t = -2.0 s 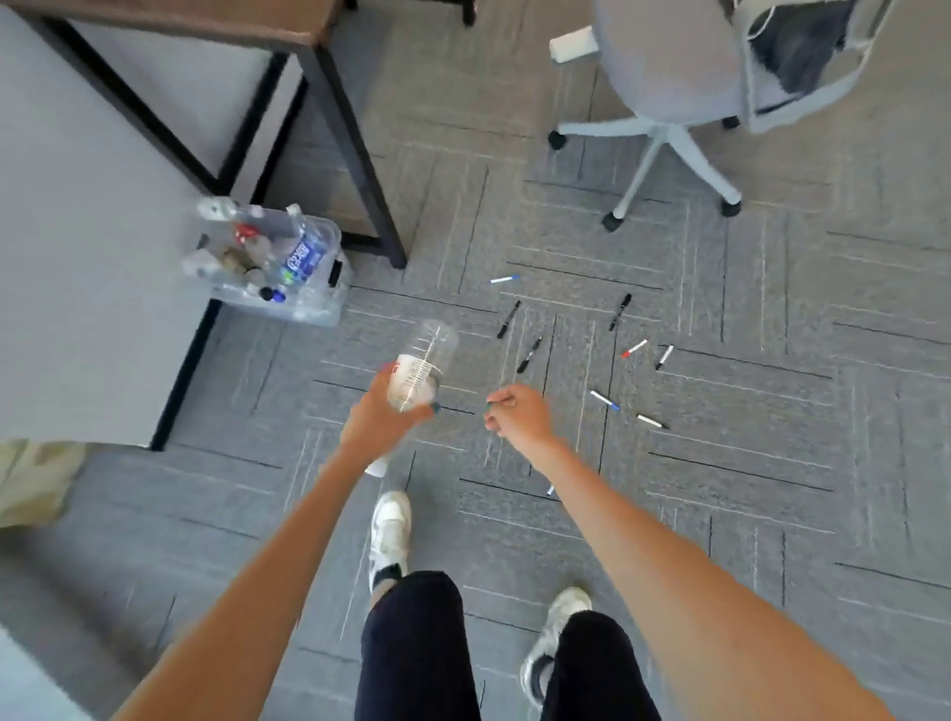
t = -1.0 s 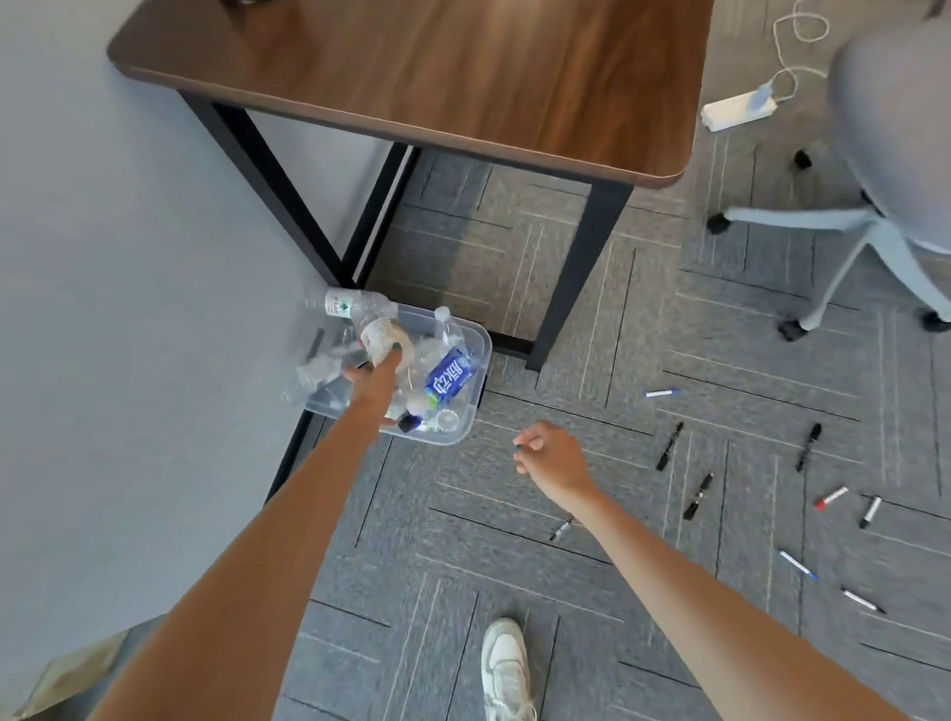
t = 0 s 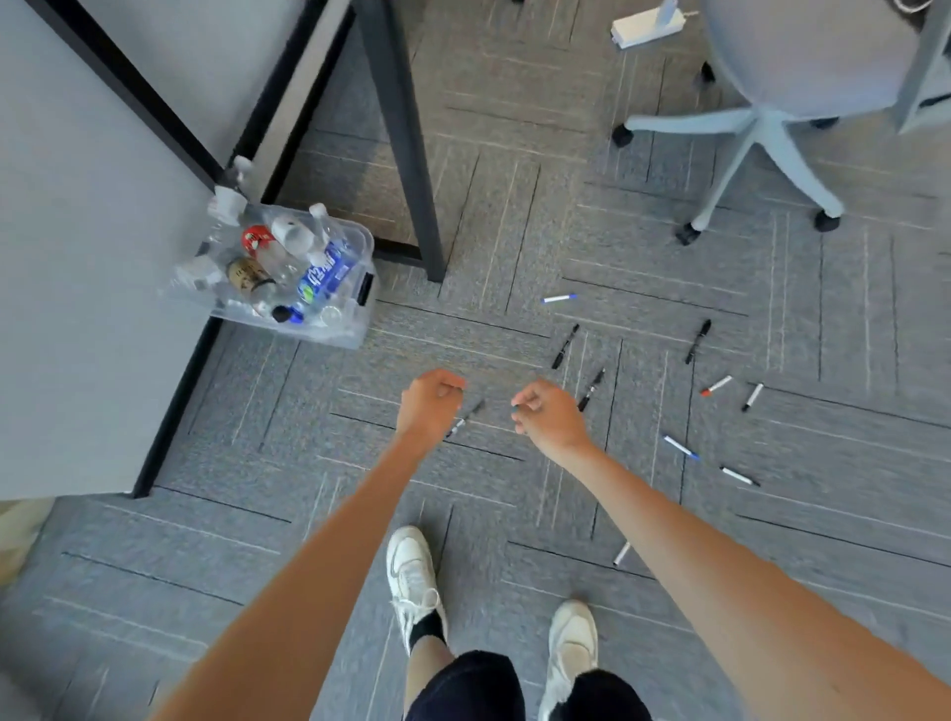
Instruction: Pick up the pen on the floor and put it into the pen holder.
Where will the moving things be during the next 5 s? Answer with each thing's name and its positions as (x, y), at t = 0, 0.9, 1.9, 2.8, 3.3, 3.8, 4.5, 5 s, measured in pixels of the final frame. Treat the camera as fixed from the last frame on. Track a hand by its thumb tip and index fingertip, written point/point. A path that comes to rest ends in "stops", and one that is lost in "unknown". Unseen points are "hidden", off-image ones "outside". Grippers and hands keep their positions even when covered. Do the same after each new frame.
gray pen: (465, 419) (477, 410) hidden (622, 440) (626, 481) (672, 480) hidden hidden
slim black pen: (565, 346) (565, 346) (565, 347) (623, 438) (625, 478) (671, 476) (691, 442) (739, 395)
black pen: (590, 389) (590, 389) (614, 409) (649, 493) (632, 530) (707, 498) (737, 461) (791, 424)
white marker with blue cap: (679, 447) (679, 447) (679, 447) (679, 447) (679, 447) (679, 447) (689, 451) (712, 411)
left hand: (453, 392)/(466, 389) (476, 416)/(469, 408) (567, 375)/(556, 356) (617, 453)/(615, 436) (622, 491)/(620, 479) (667, 489)/(658, 489) (685, 449)/(686, 439) (742, 408)/(732, 416)
right hand: (518, 410)/(512, 407) (553, 422)/(549, 421) (613, 416)/(618, 406) (642, 499)/(650, 491) (628, 542)/(632, 540) (704, 504)/(704, 509) (740, 484)/(745, 468) (785, 427)/(783, 439)

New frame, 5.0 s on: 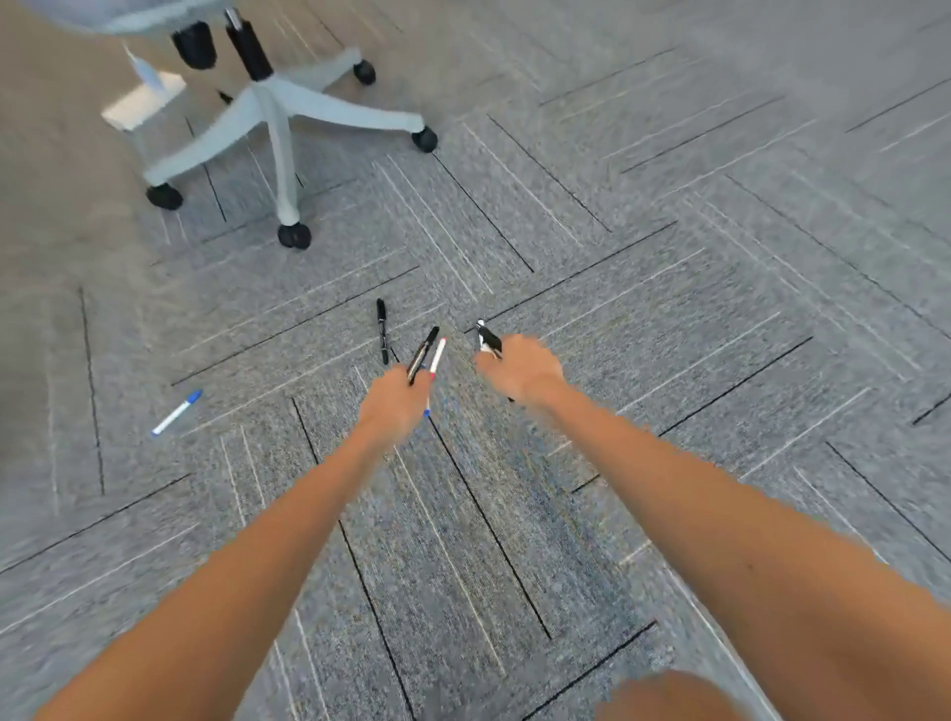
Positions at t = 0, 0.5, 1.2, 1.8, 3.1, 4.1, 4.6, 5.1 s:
slim black pen: (422, 355) (420, 323) (411, 334) (277, 351) (222, 412) hidden hidden hidden
black pen: (490, 340) (484, 311) (453, 322) hidden hidden hidden hidden hidden
white marker with blue cap: (442, 394) (424, 328) hidden hidden hidden hidden hidden hidden
white marker with red cap: (437, 357) (440, 352) (360, 356) (290, 359) hidden hidden hidden hidden
short white marker with black cap: (481, 329) (483, 326) (462, 340) (384, 328) (297, 395) outside hidden hidden
thick black marker: (382, 330) (382, 330) (382, 330) (379, 313) (281, 379) hidden hidden hidden
slim white marker with blue cap: (177, 412) (177, 412) (177, 412) (177, 412) (208, 420) hidden hidden hidden
left hand: (421, 370)/(416, 391) (425, 340)/(419, 339) (414, 348)/(415, 361) (292, 357)/(299, 355) (223, 424)/(208, 442) unknown
right hand: (482, 349)/(498, 365) (478, 325)/(488, 328) (452, 342)/(455, 345) (369, 330)/(391, 322) (278, 401)/(288, 411) unknown

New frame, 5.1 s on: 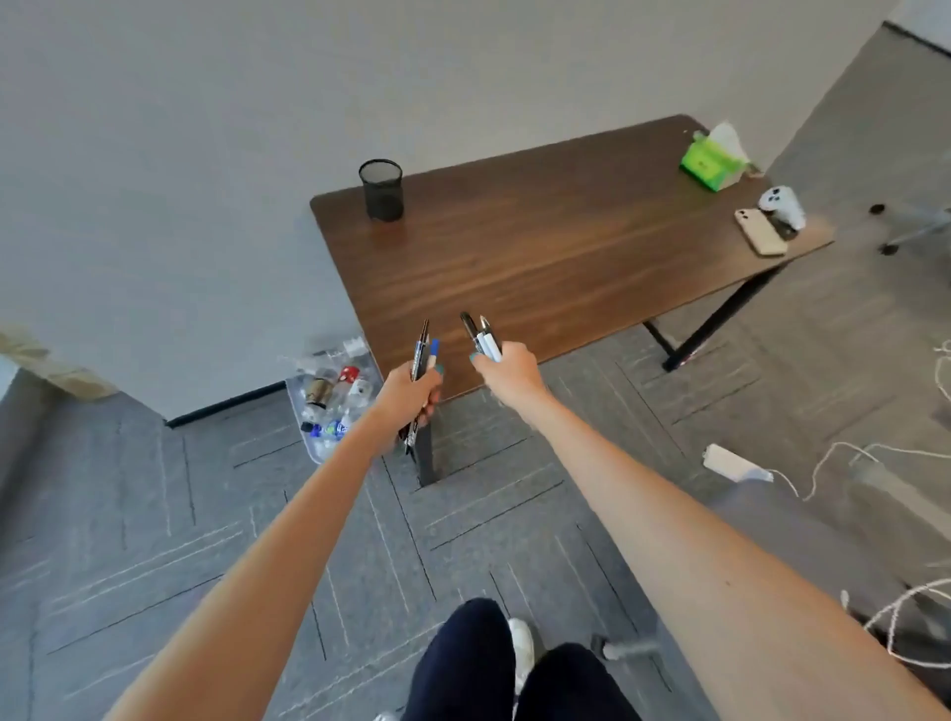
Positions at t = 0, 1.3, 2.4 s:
slim black pen: (421, 357) (334, 140) hidden
short white marker with black cap: (487, 345) (370, 114) hidden
thick black marker: (473, 330) (362, 92) hidden
slim white marker with blue cap: (432, 355) (341, 129) (366, 167)
left hand: (437, 375)/(435, 383) (359, 143)/(358, 145) (372, 157)/(357, 150)
right hand: (473, 354)/(482, 367) (351, 112)/(362, 126) (398, 152)/(388, 161)

